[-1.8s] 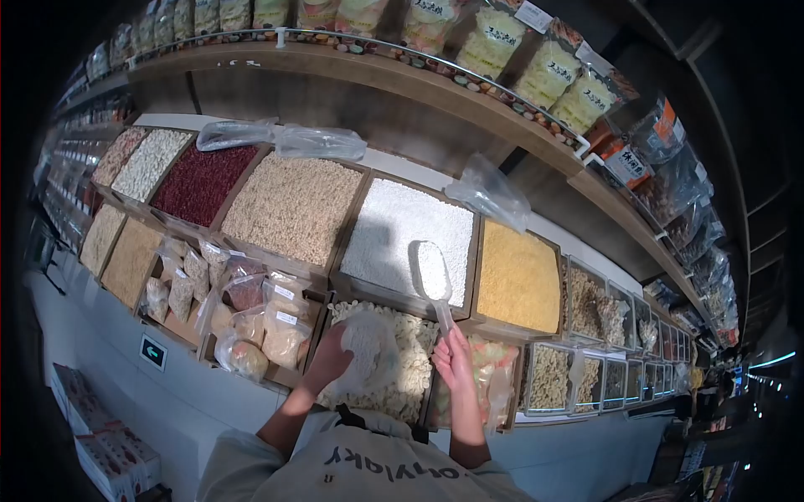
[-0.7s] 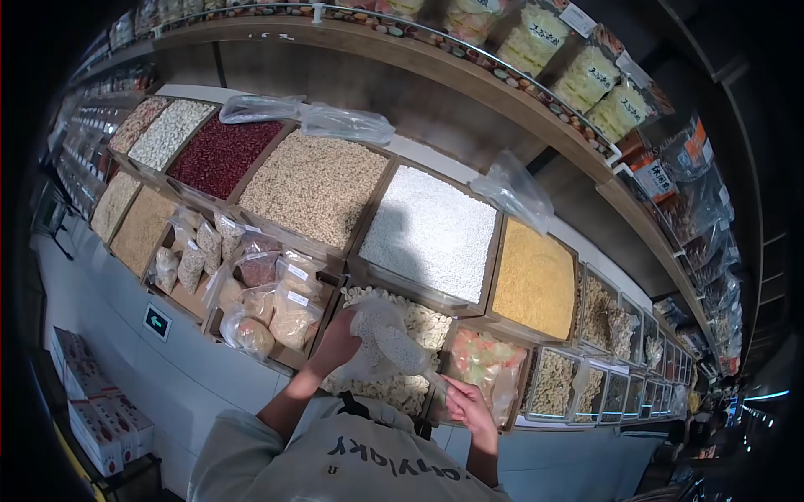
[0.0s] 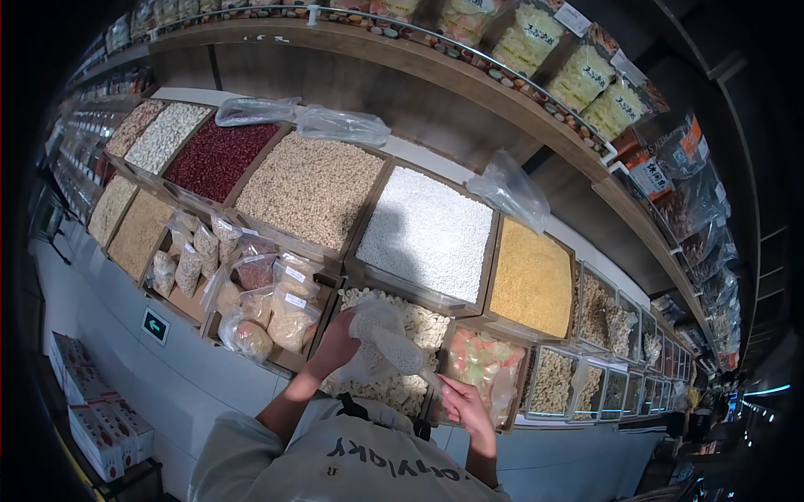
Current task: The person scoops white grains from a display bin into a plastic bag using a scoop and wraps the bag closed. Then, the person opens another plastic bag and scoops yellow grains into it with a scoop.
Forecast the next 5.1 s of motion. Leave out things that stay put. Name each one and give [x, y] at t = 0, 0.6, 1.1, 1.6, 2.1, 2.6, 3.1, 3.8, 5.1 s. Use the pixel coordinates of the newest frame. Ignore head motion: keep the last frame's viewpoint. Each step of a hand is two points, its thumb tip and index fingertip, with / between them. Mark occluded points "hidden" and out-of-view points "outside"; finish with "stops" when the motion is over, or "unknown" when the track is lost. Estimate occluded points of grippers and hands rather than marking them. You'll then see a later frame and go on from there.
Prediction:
clear plastic scoop: [404, 354] [402, 354] [402, 355] [403, 355] [404, 358] [405, 359] [464, 275] [448, 263] [448, 263]
clear plastic bag of white grains: [369, 341] [371, 341] [372, 342] [374, 341] [376, 341] [377, 342] [375, 343] [380, 345] [321, 346]
left hand: [356, 338]/[359, 311] [355, 338]/[359, 313] [352, 339]/[360, 312] [356, 339]/[359, 315] [356, 340]/[359, 315] [357, 340]/[359, 315] [358, 341]/[359, 313] [361, 368]/[381, 353] [292, 330]/[286, 326]
right hand: [444, 389]/[437, 376] [439, 390]/[433, 375] [438, 389]/[434, 376] [436, 392]/[432, 377] [436, 392]/[433, 376] [437, 392]/[435, 377] [483, 331]/[479, 312] [392, 336]/[411, 309] [374, 357]/[377, 368]

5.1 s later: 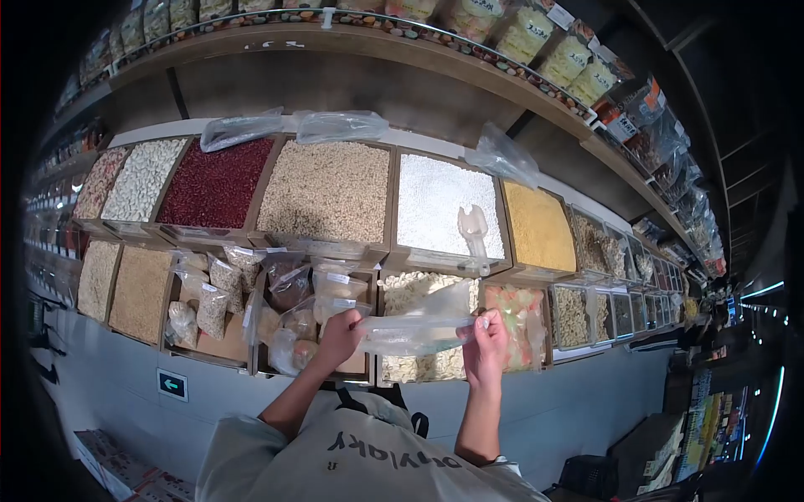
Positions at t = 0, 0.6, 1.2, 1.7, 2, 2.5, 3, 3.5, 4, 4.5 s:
clear plastic bag of white grains: [415, 329] [414, 341] [403, 346] [397, 346] [402, 350] [394, 344] [400, 348] stops
left hand: [367, 328]/[360, 326] [374, 326]/[361, 323] [358, 321]/[341, 330] [354, 343]/[346, 338] [356, 348]/[354, 343] [342, 325]/[331, 323] [347, 317]/[354, 331] [350, 321]/[348, 336] [353, 320]/[347, 343] [348, 311]/[347, 327]
right hand: [479, 316]/[483, 325] [482, 339]/[486, 346] [461, 348]/[461, 342] [454, 345]/[460, 347] [463, 344]/[473, 337] [446, 360]/[459, 344] [460, 349]/[464, 349] [470, 349]/[468, 355] [464, 353]/[467, 351] [472, 359]/[480, 344]

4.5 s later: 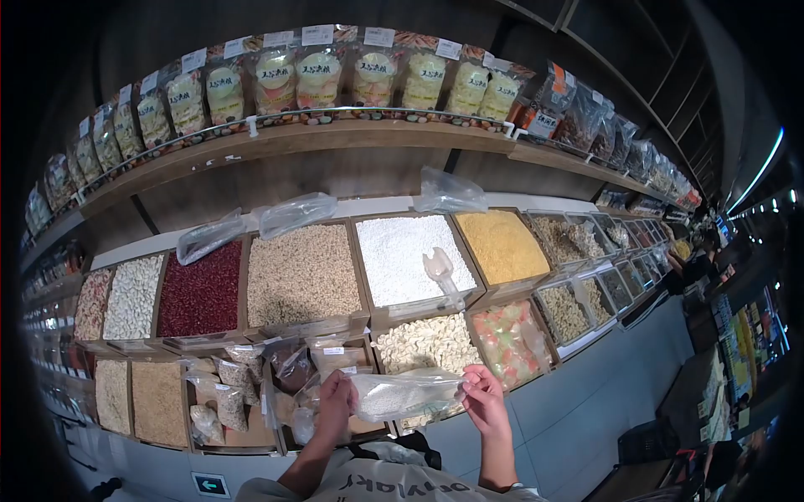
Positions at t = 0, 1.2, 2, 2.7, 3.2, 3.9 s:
clear plastic bag of white grains: [404, 394] [402, 394] [396, 404] [390, 405] [393, 406] [400, 431]
left hand: [346, 376]/[349, 390] [348, 390]/[360, 388] [386, 411]/[390, 405] [421, 436]/[428, 437] [439, 430]/[443, 401] [397, 431]/[406, 403]
right hand: [465, 385]/[468, 371] [465, 390]/[456, 391] [422, 415]/[417, 378] [385, 410]/[392, 386] [400, 405]/[394, 392] [422, 395]/[402, 400]

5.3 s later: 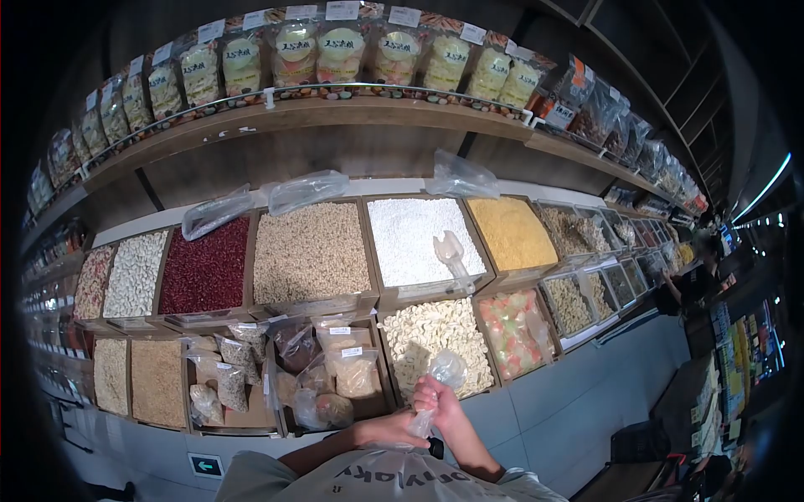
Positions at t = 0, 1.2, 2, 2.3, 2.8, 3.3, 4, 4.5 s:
clear plastic bag of white grains: [415, 420] [386, 405] [385, 392] [387, 405] [389, 403] [400, 402] [389, 404] [389, 397]
left hand: [425, 445]/[428, 424] [386, 368]/[397, 373] [390, 373]/[405, 387] [377, 366]/[387, 382] [380, 362]/[386, 375] [402, 371]/[405, 383] [373, 361]/[385, 378] [360, 354]/[373, 374]
right hand: [430, 375]/[425, 382] [400, 402]/[405, 377] [397, 395]/[421, 367] [408, 403]/[416, 374] [400, 416]/[415, 391] [417, 397]/[411, 387] [397, 405]/[400, 382] [392, 412]/[400, 382]

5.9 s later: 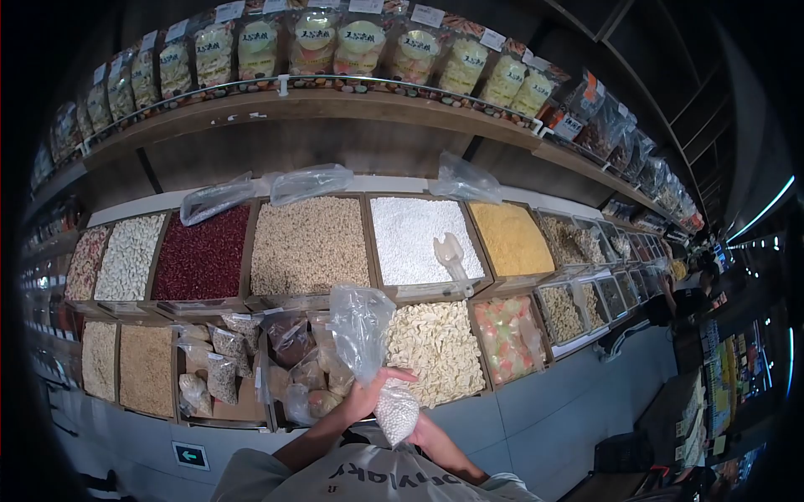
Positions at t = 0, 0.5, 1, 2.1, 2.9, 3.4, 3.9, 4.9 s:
clear plastic bag of white grains: [393, 404] [379, 397] [394, 400] [395, 399] [384, 434] [383, 436] [390, 442] [409, 392]
left hand: [386, 373]/[408, 378] [352, 352]/[379, 361] [386, 368]/[409, 369] [378, 369]/[405, 371] [404, 416]/[408, 413] [411, 426]/[409, 436] [408, 428]/[408, 427] [396, 384]/[404, 369]
right hand: [394, 394]/[378, 398] [376, 422]/[392, 377] [420, 388]/[395, 391] [413, 391]/[404, 384] [404, 439]/[388, 411] [400, 435]/[398, 400] [415, 441]/[413, 438] [412, 402]/[408, 387]

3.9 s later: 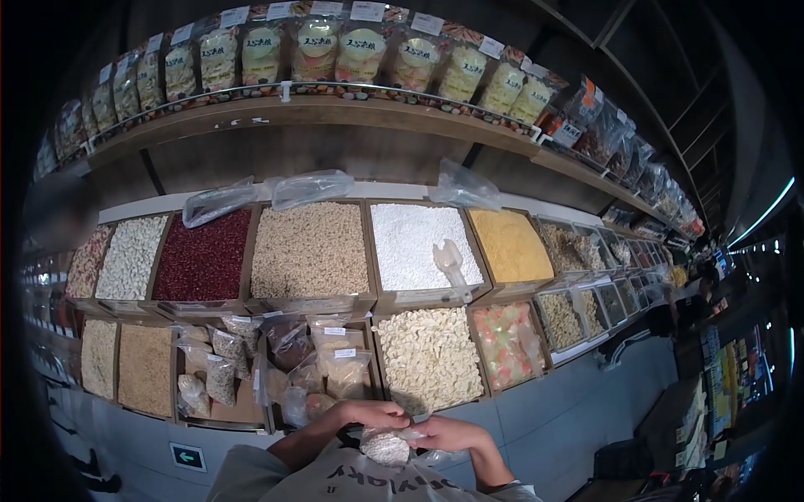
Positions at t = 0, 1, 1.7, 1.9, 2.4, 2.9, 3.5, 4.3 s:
clear plastic bag of white grains: [387, 446] [407, 396] [408, 389] [423, 398] [411, 410] [332, 406] [248, 389] [250, 399]
left hand: [405, 432]/[405, 431] [393, 387]/[402, 373] [404, 405]/[398, 385] [410, 418]/[417, 405] [402, 415]/[391, 388] [326, 404]/[327, 393] [246, 398]/[230, 383] [255, 395]/[239, 380]
right hand: [411, 445]/[409, 442] [409, 406]/[405, 391] [427, 393]/[403, 384] [447, 388]/[423, 381] [421, 403]/[414, 395] [373, 420]/[370, 398] [369, 423]/[369, 400] [365, 434]/[363, 412]

